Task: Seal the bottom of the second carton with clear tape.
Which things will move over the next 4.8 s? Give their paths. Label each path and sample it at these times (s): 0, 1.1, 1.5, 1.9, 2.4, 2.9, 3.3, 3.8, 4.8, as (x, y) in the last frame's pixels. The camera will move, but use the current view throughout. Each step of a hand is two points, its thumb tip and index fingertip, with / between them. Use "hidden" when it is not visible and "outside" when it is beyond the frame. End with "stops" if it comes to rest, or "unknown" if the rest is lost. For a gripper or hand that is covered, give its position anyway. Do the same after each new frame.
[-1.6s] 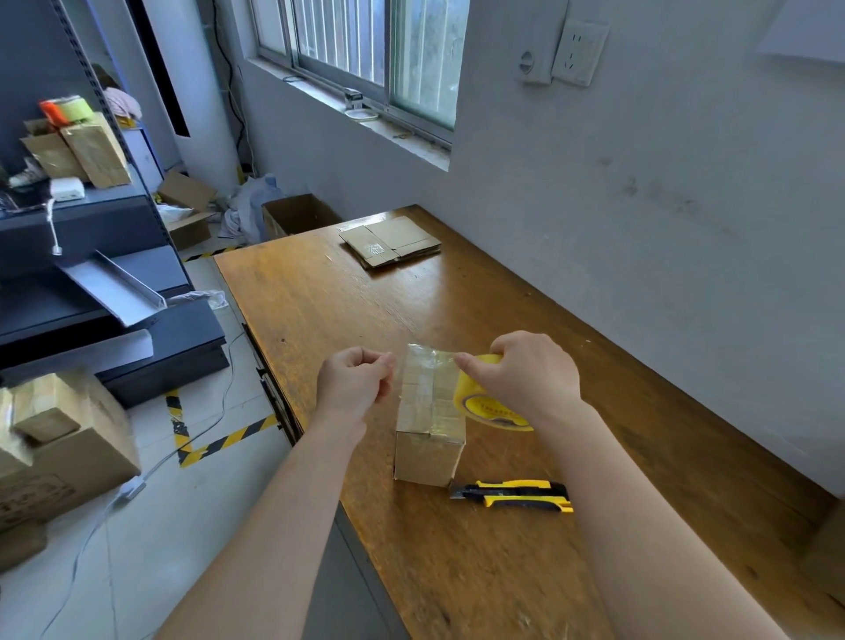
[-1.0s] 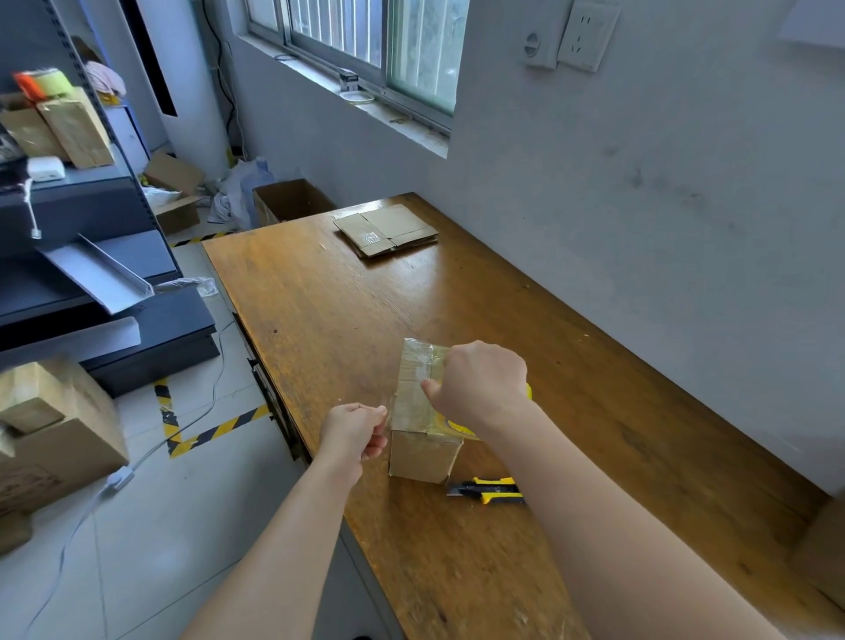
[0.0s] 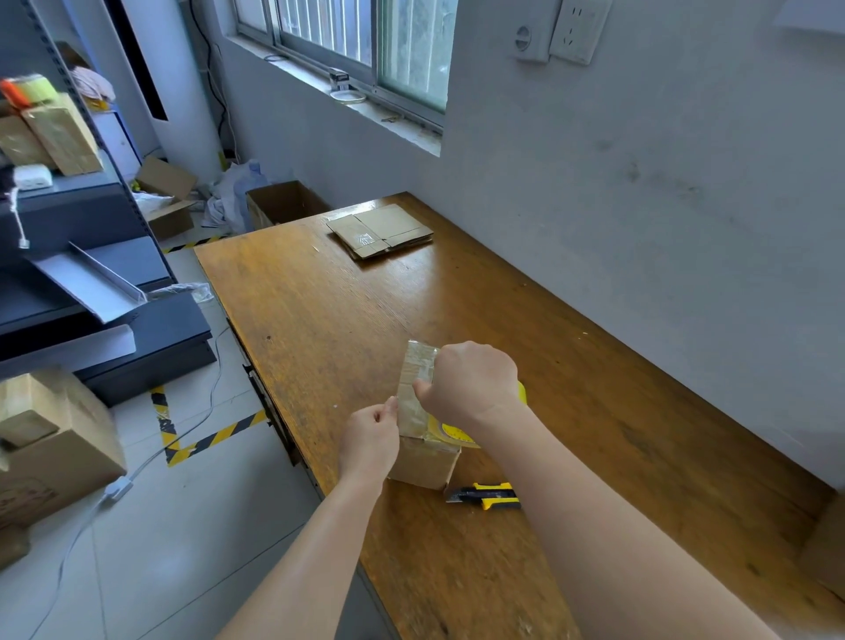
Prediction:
small brown cardboard carton: (422, 422) (442, 412) (444, 409) (436, 390) (428, 381) (431, 379) (423, 379) stops
yellowish roll of clear tape: (473, 416) (503, 455) (486, 452) (444, 470) (421, 490) (414, 480) (418, 478) (409, 473) (396, 469)
yellow and black utility knife: (496, 496) (496, 496) (496, 496) (496, 496) (496, 496) (496, 496) (496, 496) (518, 489) (485, 423)
left hand: (388, 396)/(404, 427) (397, 392)/(408, 395) (412, 394)/(421, 396) (396, 401)/(392, 379) (398, 393)/(389, 366) (406, 417)/(391, 354) (407, 442)/(383, 445) (403, 445)/(395, 436) (394, 434)/(391, 427)
right hand: (419, 364)/(450, 385) (480, 404)/(499, 403) (472, 409)/(485, 421) (435, 438)/(443, 452) (405, 429)/(416, 442) (399, 452)/(407, 448) (404, 458)/(405, 454) (479, 492)/(473, 469) (426, 424)/(423, 418)

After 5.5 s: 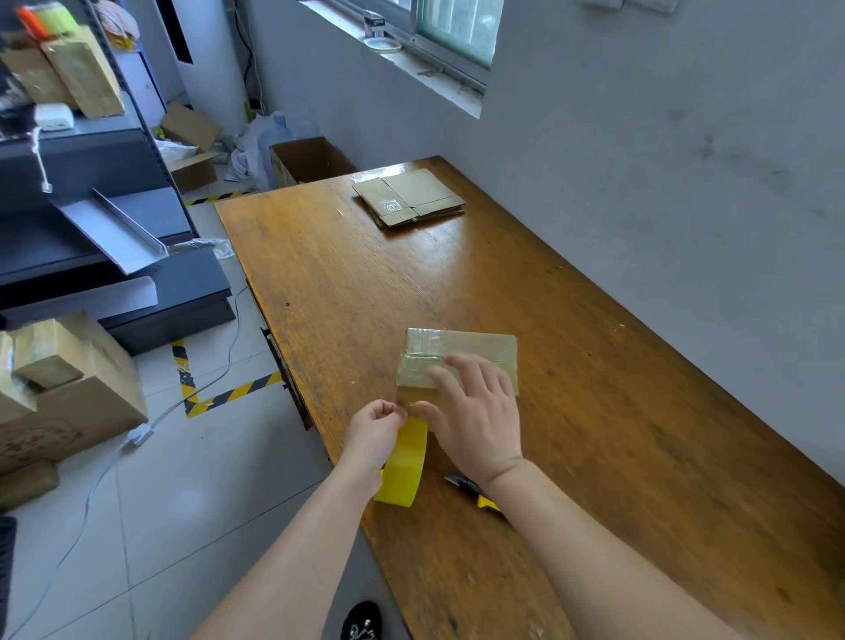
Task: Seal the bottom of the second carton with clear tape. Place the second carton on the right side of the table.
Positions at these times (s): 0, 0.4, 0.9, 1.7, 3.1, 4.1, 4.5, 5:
small brown cardboard carton: (457, 366) (460, 367) (460, 367) (476, 376) (494, 363) (525, 332) (571, 394) (756, 469)
left hand: (405, 407)/(412, 417) (403, 405)/(408, 414) (416, 409)/(401, 427) (425, 478)/(433, 462) (454, 381)/(443, 354) (501, 363)/(474, 304) (542, 418)/(545, 361) (734, 436)/(698, 413)
right hand: (422, 403)/(436, 376) (413, 404)/(422, 369) (414, 399)/(421, 363) (438, 385)/(441, 334) (456, 330)/(466, 303) (580, 363)/(597, 352) (629, 375)/(598, 387) (786, 470)/(791, 470)

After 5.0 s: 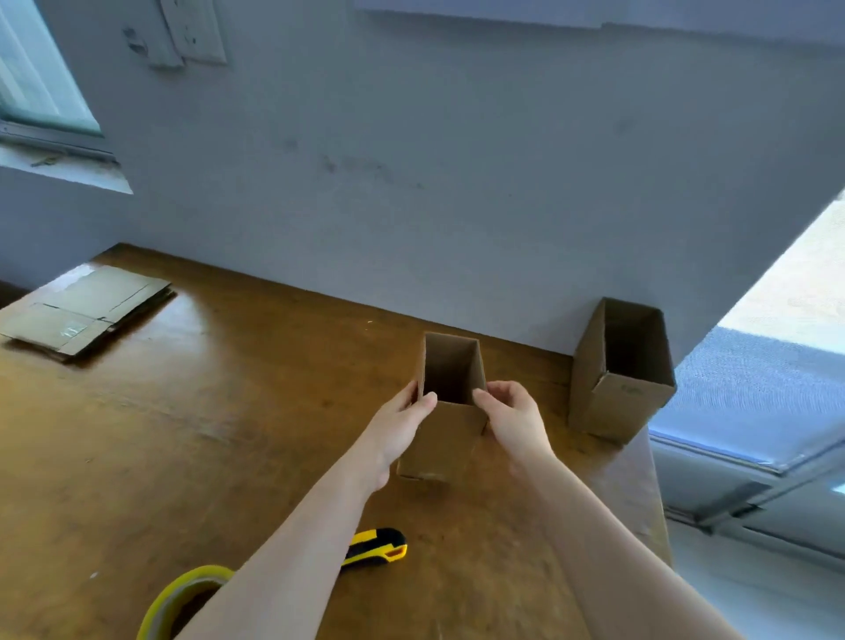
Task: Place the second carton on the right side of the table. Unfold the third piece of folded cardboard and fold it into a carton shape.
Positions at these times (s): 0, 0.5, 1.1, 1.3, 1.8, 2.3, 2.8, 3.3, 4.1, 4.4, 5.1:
small brown cardboard carton: (445, 409) (536, 358) stops
wider brown folding cardboard carton: (82, 306) (82, 306) (82, 306) (82, 306) (82, 306) (82, 306) (82, 306) (82, 306) (86, 310) (83, 299) (144, 403)
left hand: (434, 387)/(418, 377) (529, 345)/(515, 328) (532, 352)/(518, 332) (507, 371)/(506, 343) (297, 415)/(303, 406) outside outside outside (25, 316)/(31, 315) (6, 321)/(9, 308) (40, 442)/(48, 422)
right hand: (477, 386)/(484, 382) (548, 361)/(569, 336) (574, 360)/(571, 355) (566, 369)/(563, 357) (388, 418)/(391, 391) (97, 452)/(114, 423) outside (17, 354)/(43, 344) (78, 334)/(127, 319) (75, 331)/(104, 321) (139, 453)/(183, 440)

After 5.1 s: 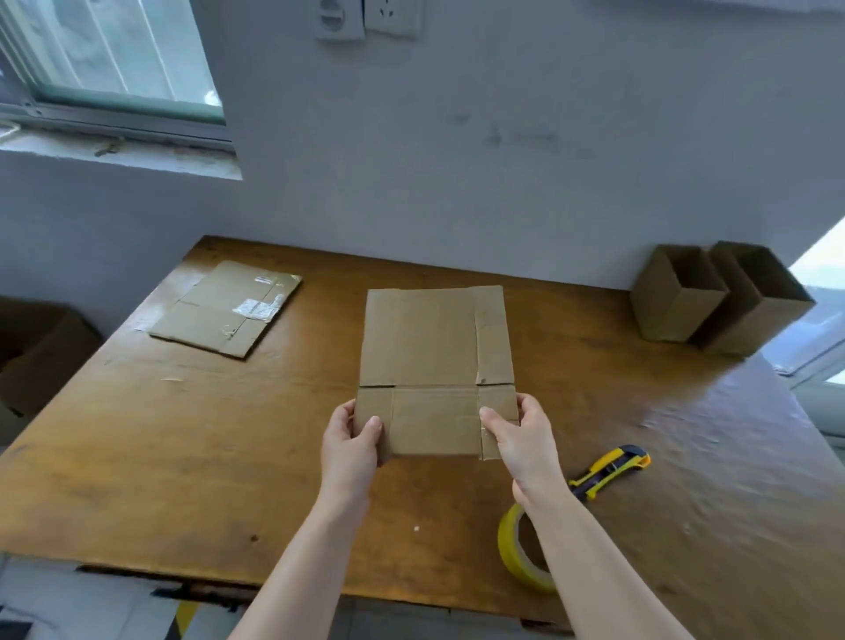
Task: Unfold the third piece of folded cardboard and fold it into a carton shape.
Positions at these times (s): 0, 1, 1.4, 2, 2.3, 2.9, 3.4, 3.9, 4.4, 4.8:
wider brown folding cardboard carton: (437, 371) (747, 495) (834, 463) (799, 445) (819, 459) (827, 456) (800, 450) (795, 442) (819, 443) (823, 445)
left hand: (372, 417)/(368, 399) (665, 531)/(643, 506) (726, 498)/(726, 486) (744, 485)/(719, 484) (808, 402)/(746, 409) (743, 418)/(765, 437) (711, 399)/(711, 409) (697, 379)/(694, 382) (702, 369)/(717, 378) (736, 405)/(733, 395)
right hand: (483, 408)/(499, 394) outside/(839, 543) outside outside (828, 438)/(836, 456) (839, 435)/(837, 414) (830, 456)/(817, 384) (821, 456)/(797, 431) (825, 462)/(785, 433) (814, 445)/(782, 438)

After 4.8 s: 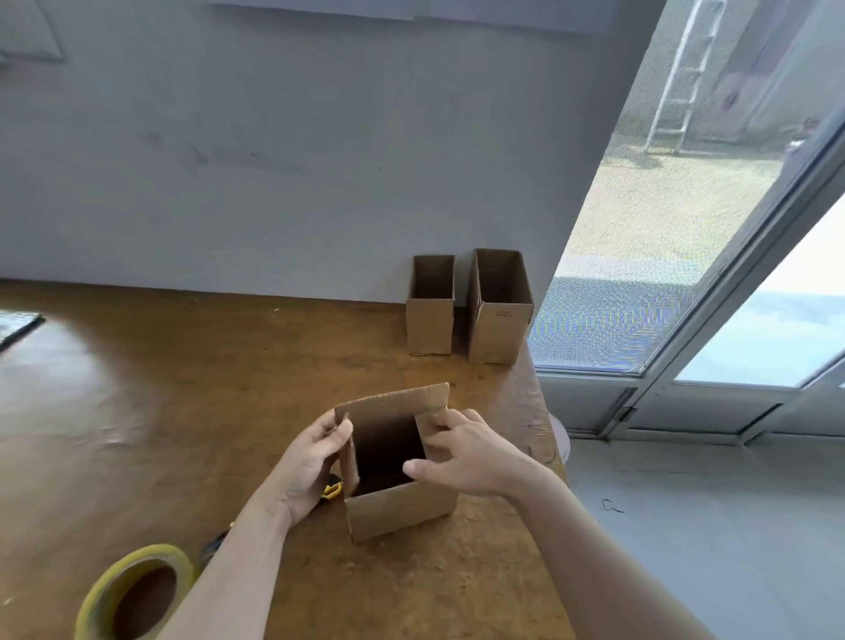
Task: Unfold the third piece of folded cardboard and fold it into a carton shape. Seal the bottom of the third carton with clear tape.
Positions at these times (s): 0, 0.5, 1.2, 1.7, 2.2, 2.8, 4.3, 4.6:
yellowish roll of clear tape: (135, 598) (135, 598) (135, 598) (119, 610) (141, 532) (377, 420) (382, 429) (385, 428)
wider brown folding cardboard carton: (397, 462) (397, 467) (384, 480) (375, 483) (374, 485) (389, 493) stops
left hand: (356, 423)/(371, 411) (367, 435)/(366, 409) (356, 461)/(359, 445) (197, 552)/(182, 529) (161, 539)/(150, 527) (377, 417)/(381, 396) (321, 430)/(331, 456) (316, 433)/(330, 456)
right hand: (405, 461)/(423, 454) (399, 468)/(418, 440) (388, 453)/(390, 420) (377, 456)/(374, 454) (377, 457)/(377, 454) (392, 440)/(417, 368) (380, 438)/(384, 406) (367, 405)/(404, 416)

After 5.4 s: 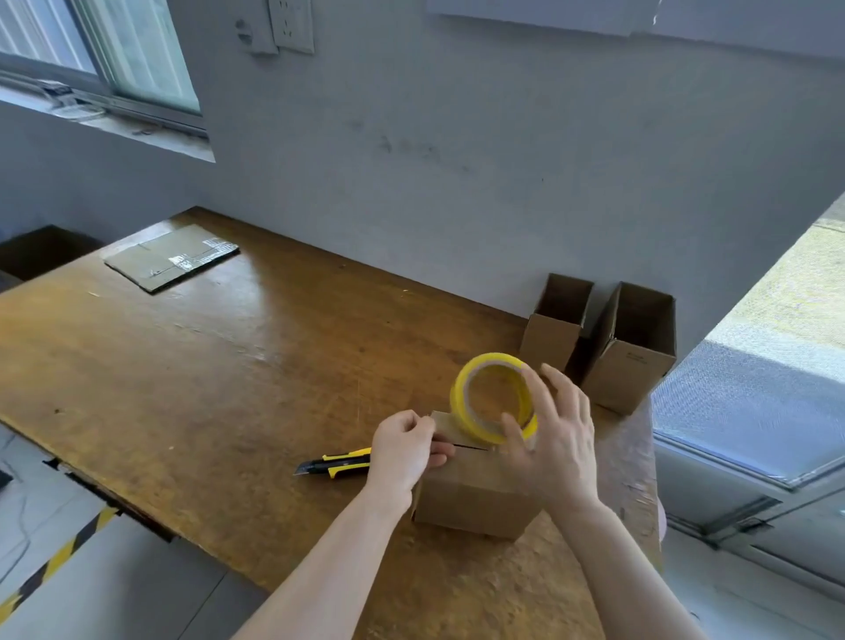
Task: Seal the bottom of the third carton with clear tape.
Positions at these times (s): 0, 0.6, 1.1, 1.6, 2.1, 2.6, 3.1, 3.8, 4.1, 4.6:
yellowish roll of clear tape: (495, 399) (478, 409) (483, 411) (517, 434) (494, 425) (478, 427) (479, 425) (476, 420) (510, 427) (557, 438)
wider brown folding cardboard carton: (478, 483) (478, 483) (478, 483) (478, 483) (478, 483) (478, 483) (477, 477) (483, 479) (484, 472) (492, 466)
left hand: (425, 421)/(434, 436) (430, 415)/(434, 417) (443, 408)/(448, 420) (433, 418)/(444, 427) (413, 427)/(418, 437) (428, 439)/(432, 449) (426, 419)/(429, 401) (484, 491)/(462, 399) (477, 489)/(457, 404) (475, 488)/(457, 401)
right hand: (499, 418)/(519, 372) (459, 403)/(466, 384) (455, 404)/(467, 392) (470, 392)/(502, 408) (455, 378)/(468, 395) (437, 375)/(451, 380) (438, 375)/(452, 385) (444, 374)/(460, 392) (479, 374)/(509, 411) (524, 387)/(566, 414)

